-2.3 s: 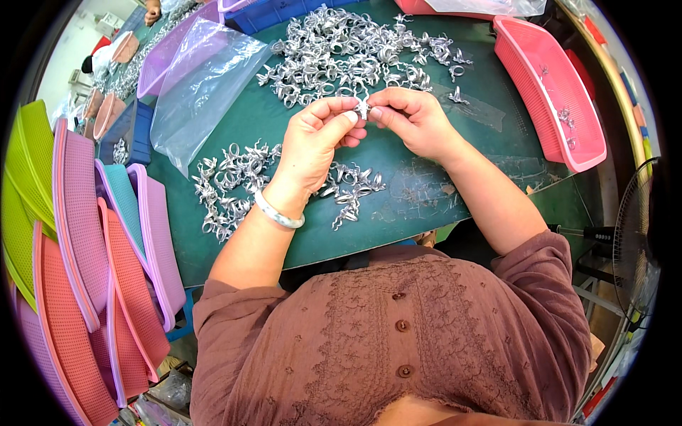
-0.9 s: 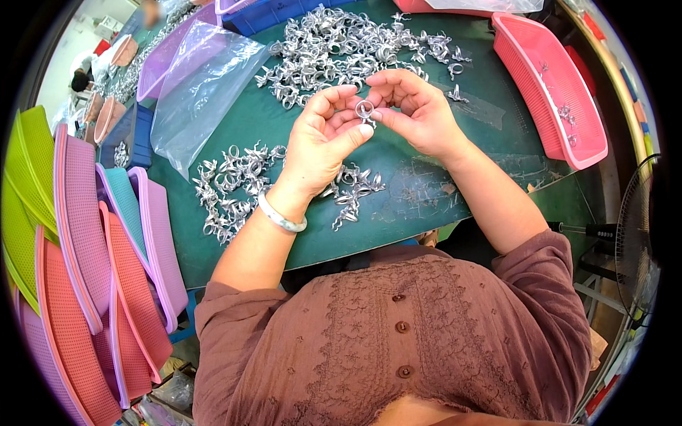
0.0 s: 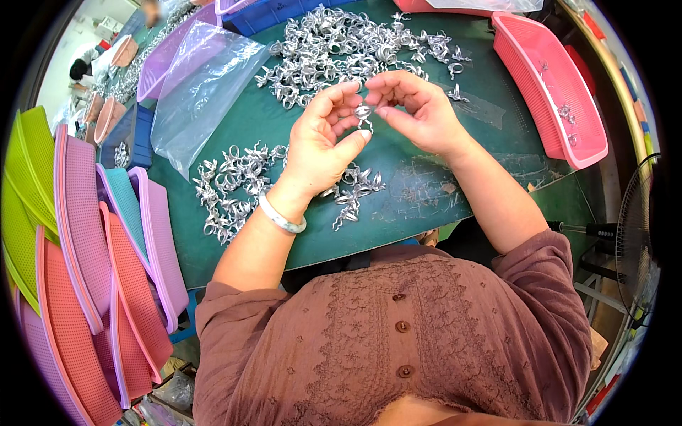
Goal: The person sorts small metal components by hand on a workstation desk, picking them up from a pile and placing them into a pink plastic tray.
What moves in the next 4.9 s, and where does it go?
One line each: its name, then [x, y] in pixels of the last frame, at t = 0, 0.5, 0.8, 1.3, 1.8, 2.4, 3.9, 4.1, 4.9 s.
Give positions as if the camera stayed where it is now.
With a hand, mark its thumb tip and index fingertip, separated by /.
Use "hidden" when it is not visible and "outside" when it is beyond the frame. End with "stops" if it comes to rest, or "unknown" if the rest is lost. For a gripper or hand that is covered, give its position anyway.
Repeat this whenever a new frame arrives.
silver metal ring: [363, 116] [392, 187] stops
silver metal ring: hidden hidden [358, 81] [339, 91] [350, 99] [357, 106] [360, 109] [392, 76] hidden
left hand: [369, 137]/[358, 88] [381, 179]/[380, 173] [376, 156]/[368, 156] [334, 98]/[340, 95] [337, 104]/[344, 98] [333, 102]/[350, 101] [365, 124]/[351, 89] [355, 117]/[350, 96] [355, 119]/[357, 110]
right hand: [382, 110]/[371, 86] [387, 100]/[374, 90] [380, 104]/[358, 87] [370, 104]/[346, 95] [376, 113]/[358, 101] [367, 116]/[359, 96] [371, 116]/[365, 105] [408, 80]/[407, 73] [405, 91]/[402, 82]

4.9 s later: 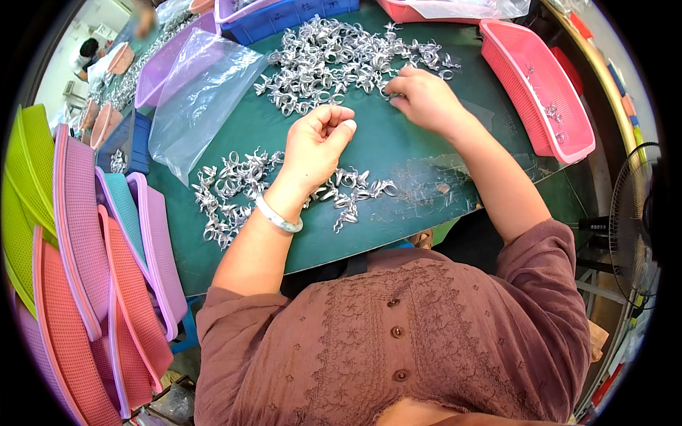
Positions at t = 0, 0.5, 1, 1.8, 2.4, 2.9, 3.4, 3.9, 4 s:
silver metal ring: [387, 93] [385, 91] [371, 115] [360, 126] [362, 125] hidden hidden hidden hidden
left hand: [352, 124]/[354, 117] [354, 126]/[354, 116] [367, 131]/[363, 102] [360, 126]/[364, 114] [358, 127]/[360, 110] [352, 126]/[352, 113] [354, 127]/[354, 118] stops
right hand: [398, 98]/[396, 90] [393, 90]/[390, 94] [383, 102]/[377, 110] [374, 128]/[370, 123] [367, 140]/[364, 122] outside [407, 44]/[404, 40] [444, 108]/[436, 94] [439, 107]/[431, 93]

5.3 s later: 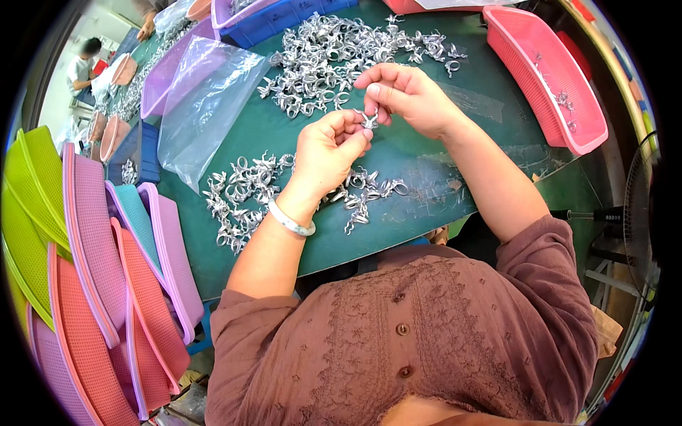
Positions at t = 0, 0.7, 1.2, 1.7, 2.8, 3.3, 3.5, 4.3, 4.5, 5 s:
silver metal ring: [452, 67] [452, 67] [452, 73] [436, 79] stops
silver metal ring: hidden hidden hidden hidden [474, 65] [467, 68] [438, 84] [356, 102] stops
left hand: [368, 135]/[367, 121] [360, 127]/[361, 115] [360, 130]/[360, 117] [361, 130]/[361, 119] [362, 133]/[361, 123] [362, 132]/[362, 121] [363, 131]/[364, 119] [353, 116]/[358, 117] stops
right hand: [370, 95]/[359, 89] [539, 37]/[539, 28] [460, 70]/[460, 67] [435, 84]/[436, 74] [480, 72]/[471, 65] [472, 74]/[467, 67] [443, 90]/[439, 84] [366, 106]/[349, 96] [366, 106]/[349, 91] [369, 107]/[351, 85]

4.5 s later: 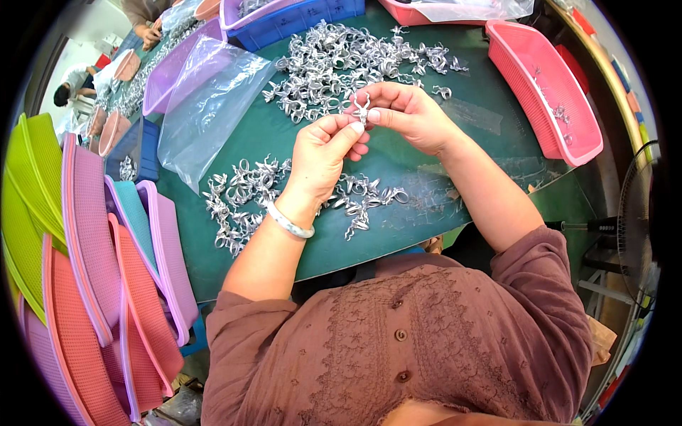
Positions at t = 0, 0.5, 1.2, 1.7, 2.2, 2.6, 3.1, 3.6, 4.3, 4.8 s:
silver metal ring: hidden hidden hidden hidden hidden hidden [540, 119] [551, 113] [544, 139] [525, 142]
right hand: [371, 114]/[354, 99] [374, 116]/[357, 93] [524, 60]/[529, 48] [453, 105]/[452, 94] [558, 93]/[557, 89] [545, 96]/[545, 95] [546, 125]/[545, 126] [554, 117]/[551, 119] [556, 154]/[557, 131] [551, 111]/[549, 92]

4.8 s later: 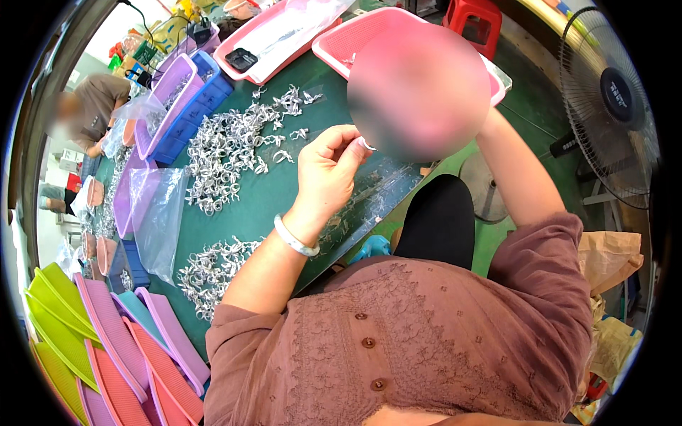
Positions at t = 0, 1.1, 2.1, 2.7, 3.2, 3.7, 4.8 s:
silver metal ring: [368, 145] [343, 161] [358, 160] hidden hidden [363, 149] hidden
silver metal ring: hidden hidden [367, 120] [378, 124] [406, 81] [437, 83] hidden
left hand: [363, 141]/[368, 134] [336, 144]/[357, 134] [359, 129]/[367, 132] [376, 140]/[381, 136] [367, 130]/[374, 120] [363, 128]/[372, 121] [413, 101]/[412, 76]
right hand: [406, 82]/[394, 65] [400, 63]/[393, 56] [385, 124]/[370, 93] [387, 140]/[370, 98] [415, 93]/[400, 59] [444, 78]/[436, 66] [426, 78]/[427, 80]

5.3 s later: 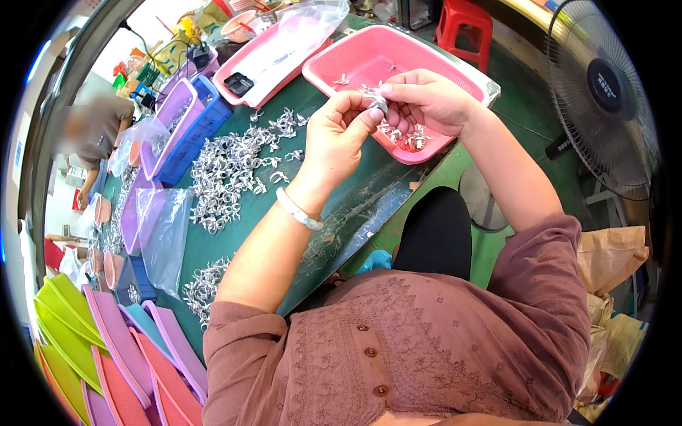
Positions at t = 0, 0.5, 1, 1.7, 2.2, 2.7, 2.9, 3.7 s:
left hand: [378, 112]/[378, 102] [251, 138]/[259, 147] [165, 102]/[173, 104] [352, 86]/[354, 75] [384, 107]/[391, 92] [383, 102]/[386, 92] [386, 96]/[388, 86] [395, 84]/[395, 79]
right hand: [385, 92]/[385, 104] [600, 324]/[562, 344] [564, 402]/[569, 393] [577, 350]/[592, 345] [607, 311]/[607, 309] [622, 250]/[583, 262] [590, 189]/[549, 195] [407, 103]/[407, 101]

